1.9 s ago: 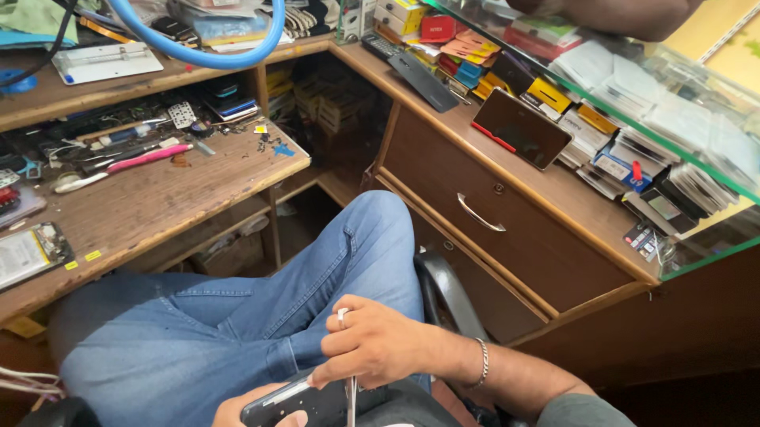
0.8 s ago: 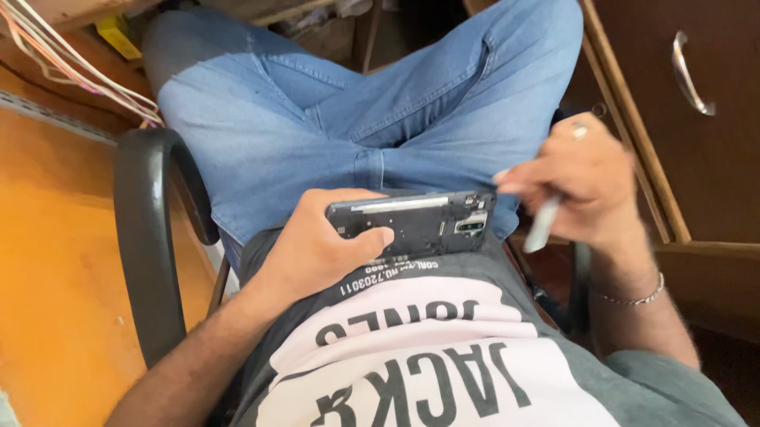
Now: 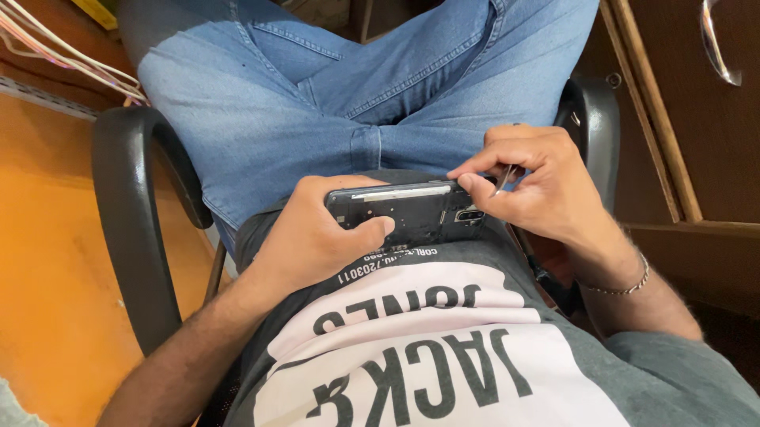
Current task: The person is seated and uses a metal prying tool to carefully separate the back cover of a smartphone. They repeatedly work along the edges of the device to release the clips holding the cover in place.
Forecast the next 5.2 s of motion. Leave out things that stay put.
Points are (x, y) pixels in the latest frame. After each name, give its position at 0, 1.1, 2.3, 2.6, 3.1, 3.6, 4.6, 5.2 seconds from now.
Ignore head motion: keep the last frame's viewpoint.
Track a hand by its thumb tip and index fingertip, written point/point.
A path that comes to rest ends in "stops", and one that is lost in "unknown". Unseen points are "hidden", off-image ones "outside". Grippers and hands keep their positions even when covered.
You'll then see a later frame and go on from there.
black smartphone with exposed back: (406, 215) (407, 207) (483, 98) (462, 74) (497, 71) (483, 17) outside (382, 116)
curved metal tweezers (prying tool): (507, 177) (538, 154) (585, 51) (554, 40) (530, 61) outside outside (581, 103)
left hand: (385, 225)/(393, 205) (383, 221)/(392, 200) (417, 17)/(429, 23) (463, 19)/(473, 49) (464, 29)/(479, 60) (453, 43)/(460, 78) outside (381, 23)/outside
right hand: (468, 181)/(460, 177) (503, 164)/(496, 163) (539, 68)/(527, 72) (517, 55)/(508, 59) (499, 72)/(490, 79) (494, 11)/(485, 21) outside (575, 81)/(518, 95)

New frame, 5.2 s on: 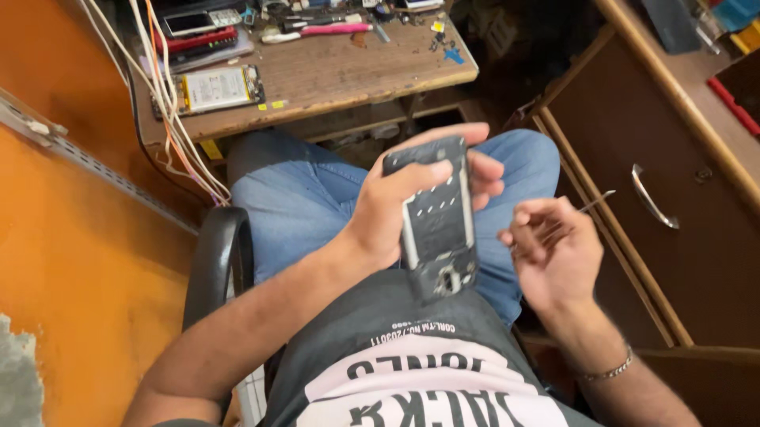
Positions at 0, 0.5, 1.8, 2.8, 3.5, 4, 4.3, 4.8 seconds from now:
black smartphone with exposed back: (435, 219) (419, 264) (425, 274) (416, 277) (414, 280) (414, 285) (416, 295) (432, 275)
curved metal tweezers (prying tool): (575, 213) (542, 205) (544, 217) (531, 220) (522, 230) (529, 231) (522, 234) (561, 222)
left hand: (441, 168)/(480, 131) (424, 222)/(466, 188) (436, 227)/(472, 225) (422, 235)/(453, 218) (413, 247)/(439, 231) (415, 250)/(445, 230) (421, 248)/(451, 229) (442, 233)/(477, 212)
right hand: (569, 197)/(526, 204) (496, 203)/(498, 190) (486, 216)/(483, 208) (481, 218)/(477, 215) (480, 230)/(479, 226) (492, 233)/(490, 229) (484, 232)/(481, 226) (509, 216)/(506, 205)

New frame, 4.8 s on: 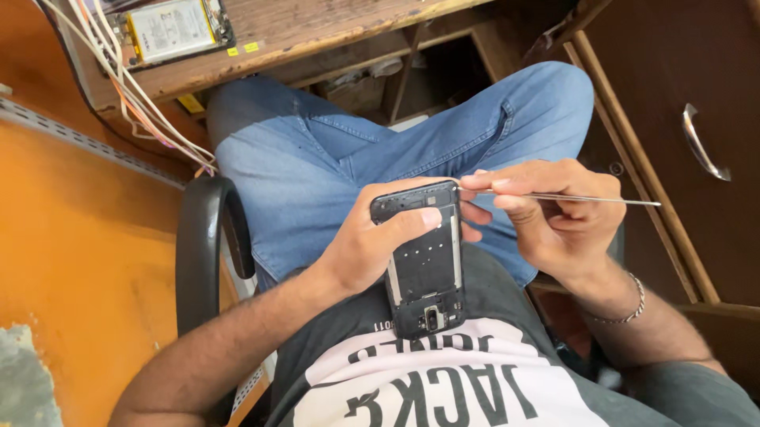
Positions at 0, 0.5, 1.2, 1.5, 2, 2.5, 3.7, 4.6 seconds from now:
curved metal tweezers (prying tool): (560, 198) (553, 201) (548, 203) (547, 197) (546, 187) (545, 200) (544, 190) (572, 158)
right hand: (504, 193)/(501, 182) (495, 191)/(492, 182) (488, 192)/(485, 186) (487, 191)/(485, 185) (493, 184)/(493, 179) (486, 190)/(486, 184) (494, 183)/(496, 177) (537, 164)/(520, 161)

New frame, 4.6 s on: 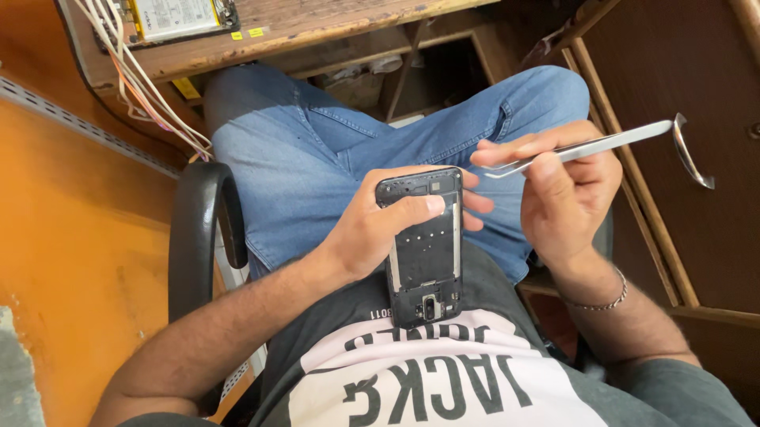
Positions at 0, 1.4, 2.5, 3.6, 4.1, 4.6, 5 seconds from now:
black smartphone with exposed back: (424, 248) (418, 244) (405, 249) (415, 258) (409, 246) (415, 260) (407, 245)
curved metal tweezers (prying tool): (579, 149) (461, 219) (430, 225) (430, 191) (520, 113) (481, 171) (477, 155)
left hand: (436, 201)/(471, 184) (426, 216)/(448, 201) (407, 223)/(426, 207) (425, 207)/(441, 193) (420, 198)/(454, 171) (423, 207)/(448, 183) (409, 218)/(435, 203)
right hand: (544, 155)/(526, 152) (478, 223)/(474, 192) (454, 223)/(453, 190) (453, 205)/(459, 175) (482, 140)/(488, 142) (444, 174)/(432, 170) (449, 186)/(437, 182)

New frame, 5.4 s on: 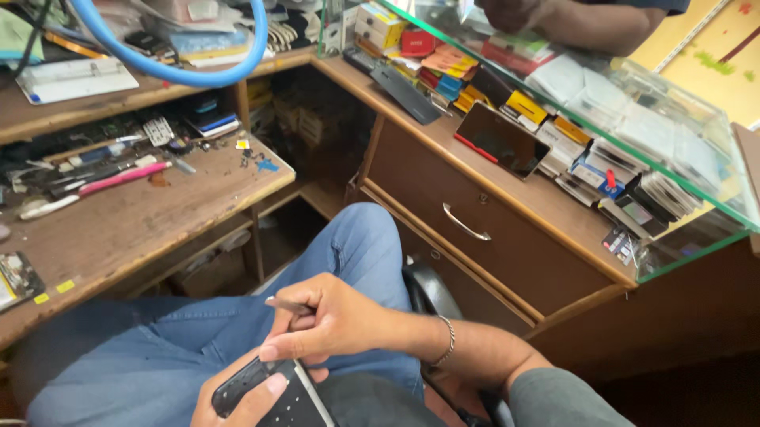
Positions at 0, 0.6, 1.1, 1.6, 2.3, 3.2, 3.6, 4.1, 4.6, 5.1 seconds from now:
black smartphone with exposed back: (278, 404) (274, 393) (274, 404) outside (273, 402) (283, 410) (278, 407) stops
curved metal tweezers (prying tool): (292, 308) (345, 333) (361, 261) (317, 324) (330, 298) (332, 308) (335, 291) (334, 310) (331, 298) (338, 270)
left hand: (274, 373)/(300, 343) (266, 369)/(287, 334) (264, 378)/(290, 337) (255, 382)/(282, 341) (262, 357)/(292, 316) (280, 365)/(302, 325) (273, 364)/(301, 323) (276, 363)/(300, 326) (272, 364)/(298, 321) (271, 360)/(298, 317)
right hand: (278, 343)/(286, 342) (330, 347)/(323, 369) (354, 262)/(329, 278) (281, 348)/(266, 336) (298, 317)/(296, 305) (285, 331)/(286, 323) (299, 316)/(297, 308) (286, 332)/(290, 320) (293, 321)/(292, 313) (316, 290)/(301, 293)

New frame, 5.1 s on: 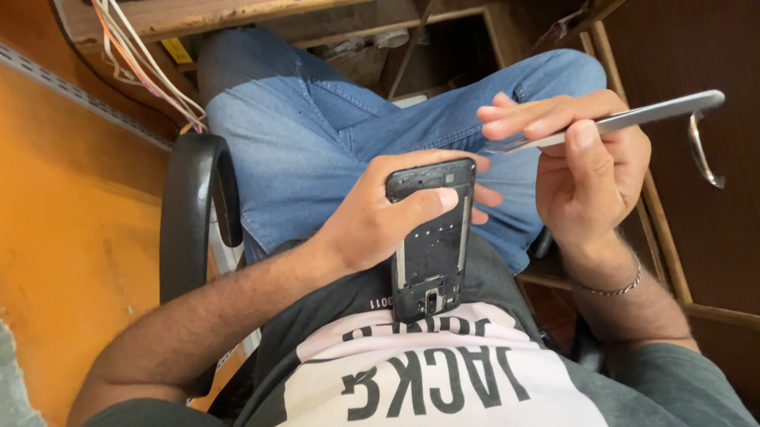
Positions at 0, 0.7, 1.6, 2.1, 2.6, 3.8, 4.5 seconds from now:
curved metal tweezers (prying tool): (606, 125) (478, 186) (494, 182) (618, 122) (556, 172) (559, 167) (554, 184)
left hand: (452, 194)/(488, 165) (432, 211)/(445, 190) (441, 208)/(462, 180) (435, 197)/(471, 164) (437, 200)/(478, 168) (439, 205)/(475, 166) (442, 206)/(478, 162)
right hand: (559, 138)/(525, 135) (476, 189)/(476, 174) (468, 190)/(468, 178) (659, 83)/(560, 105) (498, 177)/(495, 158) (498, 170)/(504, 158) (488, 168)/(492, 166)

